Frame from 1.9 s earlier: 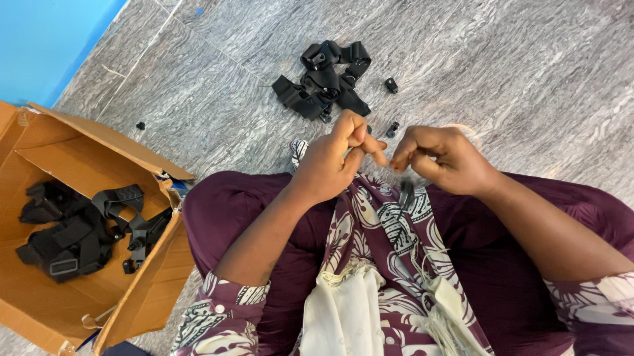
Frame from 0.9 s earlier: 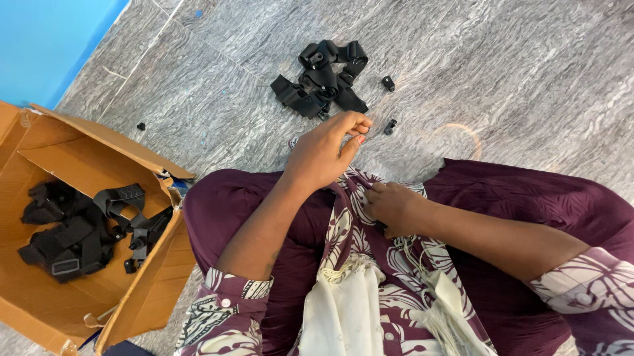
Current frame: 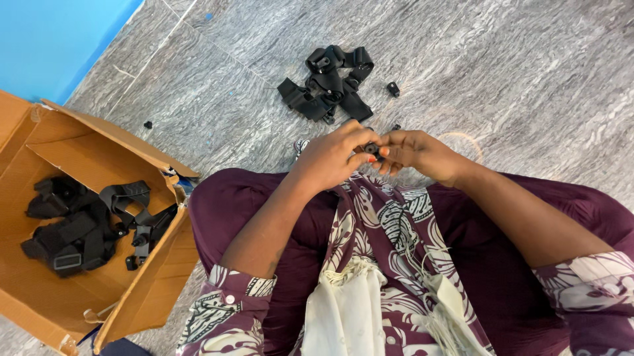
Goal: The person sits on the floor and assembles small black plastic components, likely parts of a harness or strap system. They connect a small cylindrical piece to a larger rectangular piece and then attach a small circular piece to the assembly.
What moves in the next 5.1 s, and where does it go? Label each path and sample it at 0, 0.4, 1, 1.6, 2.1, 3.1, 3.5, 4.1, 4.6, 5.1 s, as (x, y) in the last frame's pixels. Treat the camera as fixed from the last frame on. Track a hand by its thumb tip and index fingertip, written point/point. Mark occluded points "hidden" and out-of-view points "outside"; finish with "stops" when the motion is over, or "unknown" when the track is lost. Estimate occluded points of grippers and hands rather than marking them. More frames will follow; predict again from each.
open cardboard box: (89, 225) (89, 225) (89, 225) (80, 226) (93, 229) (96, 181) stops
small black plastic connector: (373, 151) (193, 59) hidden hidden hidden hidden hidden hidden hidden hidden
round black disc with metal center: hidden (364, 132) hidden hidden hidden (399, 123) (393, 128) (389, 131) (361, 127) (356, 129)
left hand: (373, 158)/(378, 140) (185, 78)/(207, 75) (136, 114)/(122, 125) (213, 135)/(175, 132) (200, 145)/(194, 144) (329, 135)/(321, 108) (339, 154)/(339, 140) (321, 128)/(322, 115) (358, 141)/(357, 117) (352, 132)/(356, 111)
right hand: (385, 148)/(375, 155) (391, 129)/(394, 122) (385, 150)/(374, 131) (390, 155)/(377, 135) (395, 151)/(385, 140) (398, 134)/(402, 119) (390, 131)/(392, 127) (392, 136)/(386, 129) (370, 125)/(364, 120) (368, 132)/(360, 128)

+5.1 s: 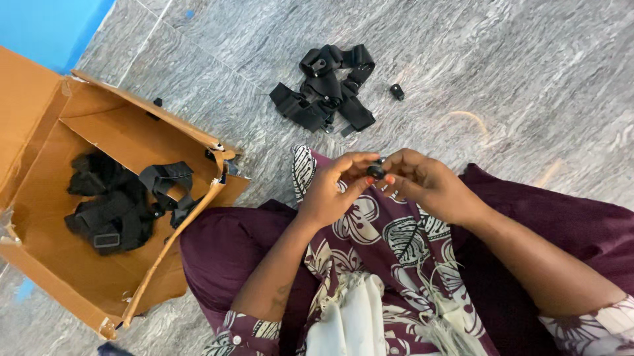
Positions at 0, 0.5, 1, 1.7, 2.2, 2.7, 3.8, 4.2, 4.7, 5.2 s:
round black disc with metal center: (376, 171) (382, 172) (375, 167) (351, 157) (351, 154) (353, 153) (348, 147) (346, 149) (329, 163) (323, 161)
small black mount with screw: (397, 92) (397, 92) (397, 92) (397, 92) (397, 92) (397, 92) (366, 146) (364, 145) stops
oblong black mount with screw: (394, 161) (394, 161) (385, 162) (373, 164) (382, 154) (388, 155) hidden hidden hidden hidden
left hand: (371, 180)/(376, 156) (373, 180)/(378, 161) (371, 176)/(377, 157) (345, 166)/(354, 139) (343, 157)/(352, 142) (344, 157)/(350, 143) (341, 153)/(347, 134) (353, 158)/(351, 137) (352, 160)/(348, 142) (350, 156)/(349, 142)
right hand: (389, 180)/(381, 170) (389, 186)/(389, 174) (386, 183)/(388, 171) (392, 176)/(374, 168) (388, 163)/(383, 152) (400, 138)/(393, 110) (375, 140)/(364, 138) (368, 151)/(360, 143) (366, 156)/(367, 143) (363, 159)/(366, 146)

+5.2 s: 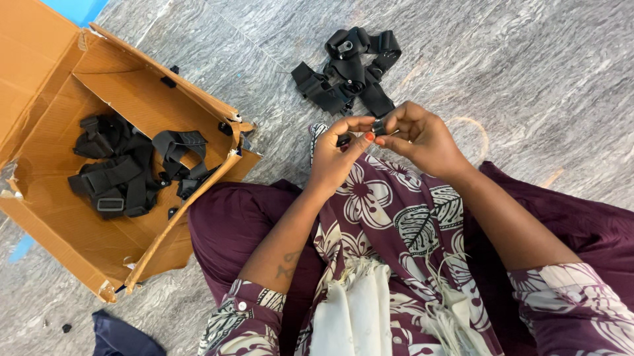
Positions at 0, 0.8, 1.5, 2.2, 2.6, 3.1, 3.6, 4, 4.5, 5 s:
right hand: (384, 141)/(389, 128) (379, 144)/(382, 122) (381, 140)/(380, 120) (378, 143)/(378, 122) (388, 126)/(375, 126) (388, 135)/(381, 123) (384, 140)/(380, 122) (393, 136)/(384, 133) (390, 130)/(387, 125) (437, 158)/(435, 144)

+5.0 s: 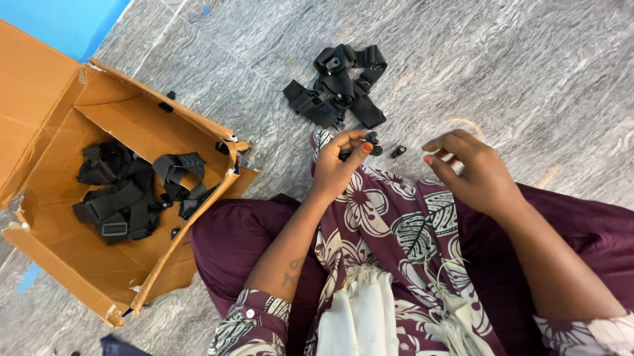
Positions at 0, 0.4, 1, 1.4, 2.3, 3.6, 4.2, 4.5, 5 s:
round black disc with metal center: (345, 154) (367, 174) (363, 165) (350, 158) (346, 153) (349, 155) (356, 159) (359, 157) (365, 147)
small black mount with screw: (373, 143) (398, 169) (396, 158) (379, 145) (375, 138) (379, 142) (391, 150) (393, 148) (404, 147)
left hand: (370, 146)/(370, 135) (395, 173)/(396, 161) (393, 168)/(392, 151) (376, 153)/(376, 143) (372, 146)/(374, 131) (376, 150)/(378, 136) (385, 161)/(387, 144) (385, 163)/(384, 138) (366, 158)/(381, 129)
right hand: (428, 160)/(426, 148) (407, 174)/(404, 154) (408, 162)/(409, 149) (407, 168)/(400, 131) (400, 165)/(391, 131) (395, 164)/(392, 135) (394, 156)/(396, 141) (396, 154)/(393, 137) (419, 148)/(397, 137)

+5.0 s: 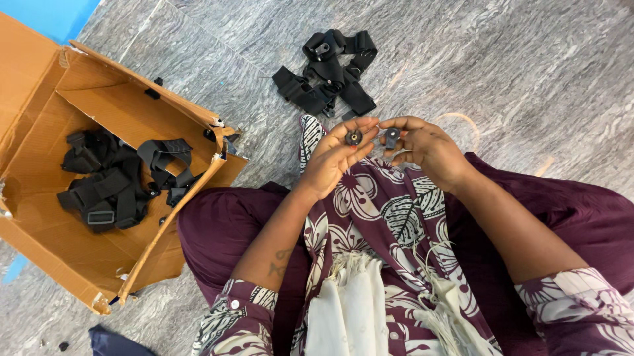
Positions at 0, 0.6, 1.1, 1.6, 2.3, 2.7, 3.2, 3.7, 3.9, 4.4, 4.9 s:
round black disc with metal center: (353, 137) (364, 137) (360, 134) (361, 136) (348, 147) (350, 155) (346, 154) (343, 153) (344, 152) (349, 142) (363, 140)
small black mount with screw: (391, 136) (382, 145) (381, 152) (378, 148) (371, 141) (369, 144) (371, 147) (374, 136) (375, 137) (379, 131) (382, 133)
left hand: (354, 149)/(368, 119) (368, 150)/(370, 114) (366, 148)/(367, 115) (366, 149)/(369, 118) (371, 148)/(368, 133) (372, 150)/(365, 135) (374, 154)/(364, 140) (374, 153)/(369, 132) (373, 150)/(372, 129) (357, 146)/(358, 113) (363, 146)/(365, 117)
right hand: (406, 138)/(384, 127) (390, 144)/(383, 135) (394, 145)/(379, 136) (393, 149)/(379, 135) (385, 150)/(380, 133) (384, 153)/(381, 136) (384, 154)/(386, 140) (384, 143)/(387, 130) (386, 141)/(386, 128) (391, 136)/(389, 128) (392, 139)/(391, 127)

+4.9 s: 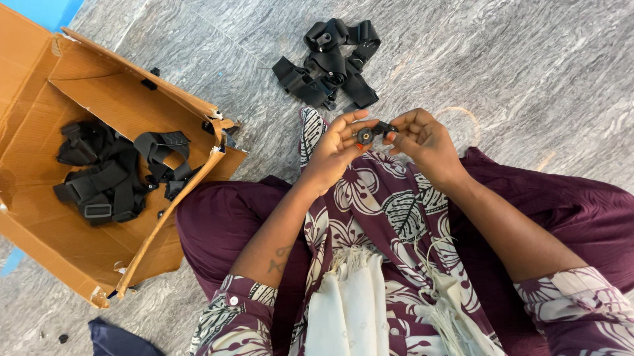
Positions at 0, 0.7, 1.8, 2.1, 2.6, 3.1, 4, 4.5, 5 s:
round black disc with metal center: (365, 136) (370, 132) (302, 93) (155, 88) (138, 235) hidden hidden hidden hidden
small black mount with screw: (384, 130) (384, 131) (402, 109) (405, 103) (381, 111) stops
oblong black mount with screw: hidden hidden (390, 131) (390, 131) (389, 127) (375, 129) (372, 136) stops
left hand: (364, 143)/(367, 113) (366, 139)/(372, 120) (298, 98)/(298, 92) (154, 96)/(155, 83) (221, 88)/(217, 82) (350, 129)/(349, 112) (367, 147)/(367, 129) (363, 145)/(369, 125) (358, 138)/(357, 130)
right hand: (395, 136)/(393, 123) (386, 145)/(390, 127) (414, 118)/(408, 105) (410, 110)/(411, 99) (396, 140)/(381, 131) (382, 132)/(377, 117) (380, 146)/(381, 137) (373, 153)/(378, 141) (376, 152)/(384, 145)

